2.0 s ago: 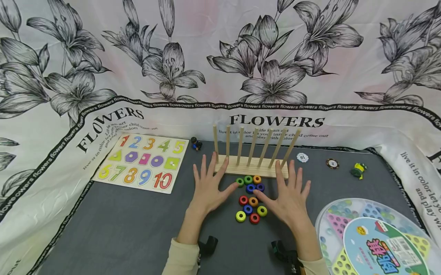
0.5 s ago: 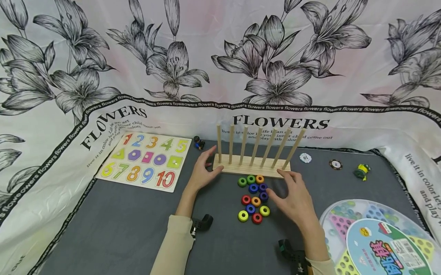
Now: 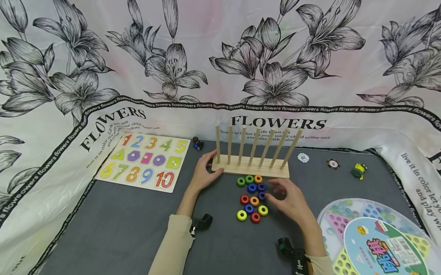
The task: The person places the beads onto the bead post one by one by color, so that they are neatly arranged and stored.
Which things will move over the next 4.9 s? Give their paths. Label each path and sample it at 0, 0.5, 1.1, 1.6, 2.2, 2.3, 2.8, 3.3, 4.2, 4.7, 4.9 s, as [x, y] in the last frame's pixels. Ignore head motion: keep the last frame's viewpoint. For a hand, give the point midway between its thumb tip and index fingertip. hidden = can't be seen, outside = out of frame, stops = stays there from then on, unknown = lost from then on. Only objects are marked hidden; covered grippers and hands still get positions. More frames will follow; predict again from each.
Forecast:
purple bead: [261, 187] [261, 187] [262, 187] [266, 175] [254, 157] [251, 155] [243, 149] [233, 139] [220, 123] [219, 161] [219, 161]
right hand: [271, 188] [266, 185] [264, 186] [268, 173] [256, 157] [253, 155] [245, 149] [236, 140] [221, 123] stops

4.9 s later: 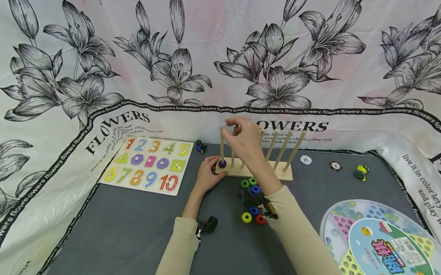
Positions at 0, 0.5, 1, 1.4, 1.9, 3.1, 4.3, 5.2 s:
purple bead: [267, 198] [267, 198] [267, 198] [267, 198] [267, 198] [267, 180] [241, 157] [228, 127]
right hand: [226, 125] [242, 131] [266, 156] [271, 179] [270, 195] [271, 180] [245, 157] [230, 129]

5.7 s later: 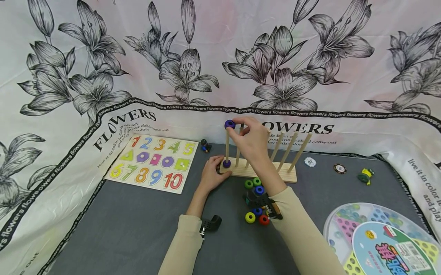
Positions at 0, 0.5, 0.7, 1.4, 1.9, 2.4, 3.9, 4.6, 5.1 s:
purple bead: [230, 125] [227, 138] [226, 161] stops
orange bead: [266, 182] [266, 182] [266, 182] [266, 182] [266, 182] [266, 182] [259, 157] [248, 134] [244, 127]
right hand: [233, 124] [233, 125] [232, 125] [254, 150] [269, 170] [271, 182] [262, 158] [250, 135] [247, 127]

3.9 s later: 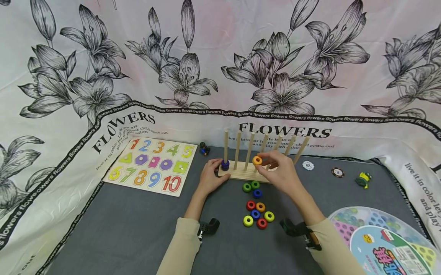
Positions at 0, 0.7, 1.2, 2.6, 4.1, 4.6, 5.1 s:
orange bead: [257, 160] [246, 137] [242, 130] [235, 168] stops
orange bead: [260, 207] [260, 207] [260, 207] [260, 207] [261, 207] [263, 194] [259, 179]
right hand: [260, 161] [248, 138] [245, 131] [255, 162] [262, 205] [264, 192] [259, 180]

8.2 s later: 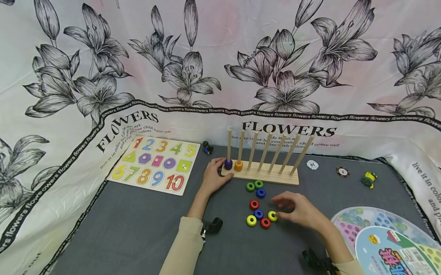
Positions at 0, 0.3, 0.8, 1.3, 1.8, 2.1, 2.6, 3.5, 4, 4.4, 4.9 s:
yellow bead: [272, 216] [273, 216] [273, 212] [273, 187] [267, 162] [266, 147] [261, 135] [249, 169] stops
right hand: [276, 206] [275, 213] [274, 211] [275, 187] [270, 161] [269, 148] [265, 136] [262, 131] [262, 155] [259, 184] [254, 210]

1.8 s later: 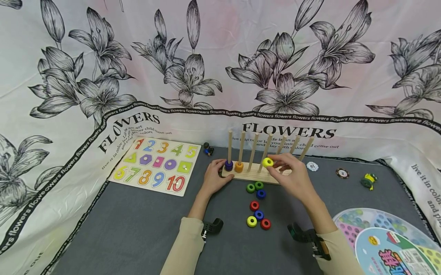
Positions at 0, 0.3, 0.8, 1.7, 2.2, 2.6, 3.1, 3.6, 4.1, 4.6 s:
yellow bead: [267, 163] [266, 148] [262, 136] [249, 170] stops
yellow bead: [252, 222] [252, 222] [252, 222] [252, 222] [252, 222] [252, 222] [252, 222] [252, 221] [251, 218] [253, 201]
right hand: [271, 162] [269, 149] [266, 137] [262, 132] [263, 156] [259, 184] [255, 211] [254, 219] [253, 215] [255, 200]

